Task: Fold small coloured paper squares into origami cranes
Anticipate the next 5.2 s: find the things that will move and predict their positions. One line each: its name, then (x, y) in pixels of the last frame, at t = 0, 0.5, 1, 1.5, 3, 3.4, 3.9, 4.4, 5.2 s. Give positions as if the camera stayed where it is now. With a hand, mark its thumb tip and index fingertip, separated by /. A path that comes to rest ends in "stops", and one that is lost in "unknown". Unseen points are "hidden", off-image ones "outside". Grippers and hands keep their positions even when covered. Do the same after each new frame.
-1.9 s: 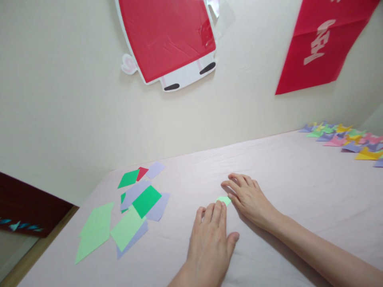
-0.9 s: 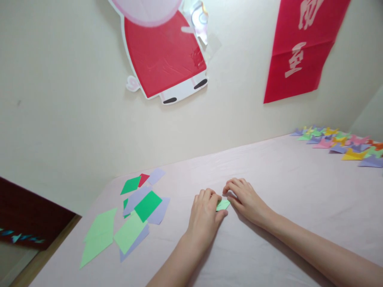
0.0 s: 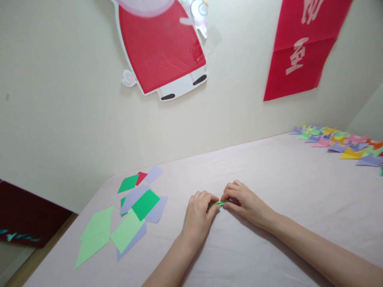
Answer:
left hand: (217, 204)/(219, 206) (214, 203)/(217, 207) (215, 203)/(216, 208) (215, 202)/(215, 204) (220, 198)/(218, 203) (221, 200)/(219, 204) (221, 198)/(217, 203) (220, 197)/(218, 204) (216, 196)/(216, 198)
right hand: (223, 202)/(224, 207) (223, 201)/(224, 206) (221, 201)/(223, 206) (224, 195)/(227, 202) (219, 194)/(222, 200) (220, 195)/(223, 199) (219, 195)/(222, 198) (219, 194)/(223, 198) (219, 196)/(225, 203)

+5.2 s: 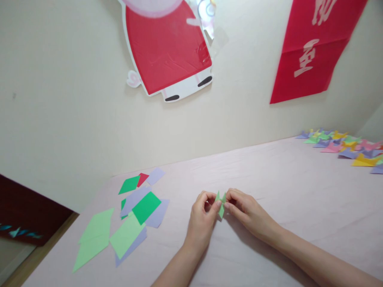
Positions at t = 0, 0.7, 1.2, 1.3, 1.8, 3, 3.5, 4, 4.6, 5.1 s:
light green origami crane: (221, 205) (224, 204) (224, 205) (224, 205) (226, 204) (228, 198) (232, 205) (228, 202) stops
left hand: (220, 201)/(220, 204) (220, 202)/(219, 204) (220, 202)/(219, 205) (221, 202)/(219, 205) (223, 202)/(221, 207) (231, 207)/(232, 219) (227, 204)/(229, 211) (224, 202)/(225, 208) (223, 199)/(223, 202) (223, 198)/(223, 204)
right hand: (224, 202)/(230, 210) (222, 203)/(226, 207) (223, 204)/(226, 210) (223, 205)/(226, 211) (223, 203)/(230, 211) (227, 194)/(232, 201) (229, 192)/(233, 198) (225, 197)/(228, 200) (225, 198)/(227, 201) (227, 200)/(228, 206)

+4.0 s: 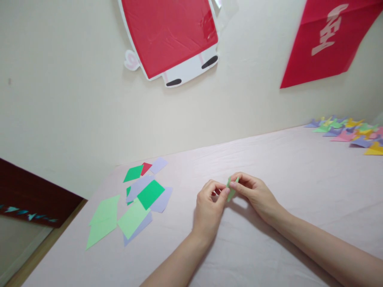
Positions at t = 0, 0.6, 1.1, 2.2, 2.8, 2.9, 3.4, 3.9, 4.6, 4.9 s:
right hand: (229, 184)/(231, 187) (229, 185)/(231, 188) (230, 187)/(231, 193) (231, 189)/(228, 191) (231, 188)/(228, 190) (232, 189)/(229, 191) (232, 184)/(233, 188) (232, 184)/(233, 189) (232, 181)/(230, 181) (231, 184)/(233, 177)

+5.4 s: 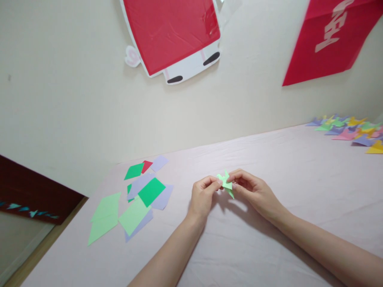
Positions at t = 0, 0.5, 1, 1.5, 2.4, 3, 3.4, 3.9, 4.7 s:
left hand: (221, 182)/(222, 190) (229, 185)/(227, 191) (231, 185)/(228, 186) (227, 184)/(223, 185) (238, 191)/(236, 196) (238, 192)/(233, 203) (235, 190)/(237, 201) (234, 191)/(230, 200) (229, 186)/(229, 194)
right hand: (231, 185)/(229, 184) (230, 182)/(235, 180) (231, 180)/(234, 182) (229, 181)/(233, 185) (231, 182)/(236, 191) (232, 181)/(235, 189) (231, 179)/(233, 188) (234, 176)/(235, 185) (235, 177)/(236, 183)

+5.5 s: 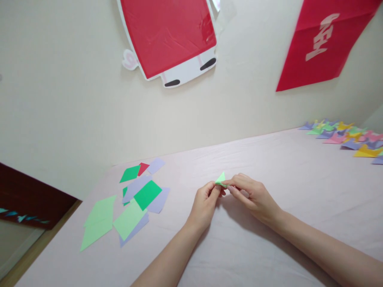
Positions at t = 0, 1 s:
light green origami crane: (221, 181) (254, 152)
left hand: (222, 185)/(226, 193) (225, 194)/(229, 186)
right hand: (229, 187)/(221, 189) (256, 152)/(257, 155)

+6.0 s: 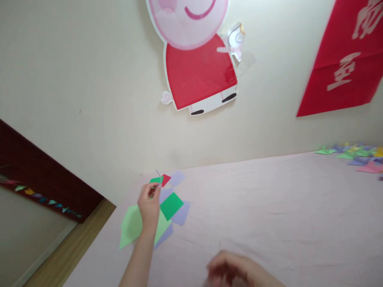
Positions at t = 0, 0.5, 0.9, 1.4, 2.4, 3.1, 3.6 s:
lavender paper square: (159, 175) (256, 235) (251, 226) (248, 226) (254, 224) stops
left hand: (163, 188)/(163, 188) (240, 241)/(250, 244) (240, 253)/(249, 229) (240, 253)/(251, 233) (267, 263)/(259, 231) (258, 257)/(262, 233) (263, 255)/(262, 234)
right hand: (229, 269)/(216, 247) (271, 243)/(265, 249) (257, 221)/(257, 224) (254, 216)/(254, 218) (264, 219)/(263, 225) (273, 224)/(264, 215) (270, 227)/(263, 215)

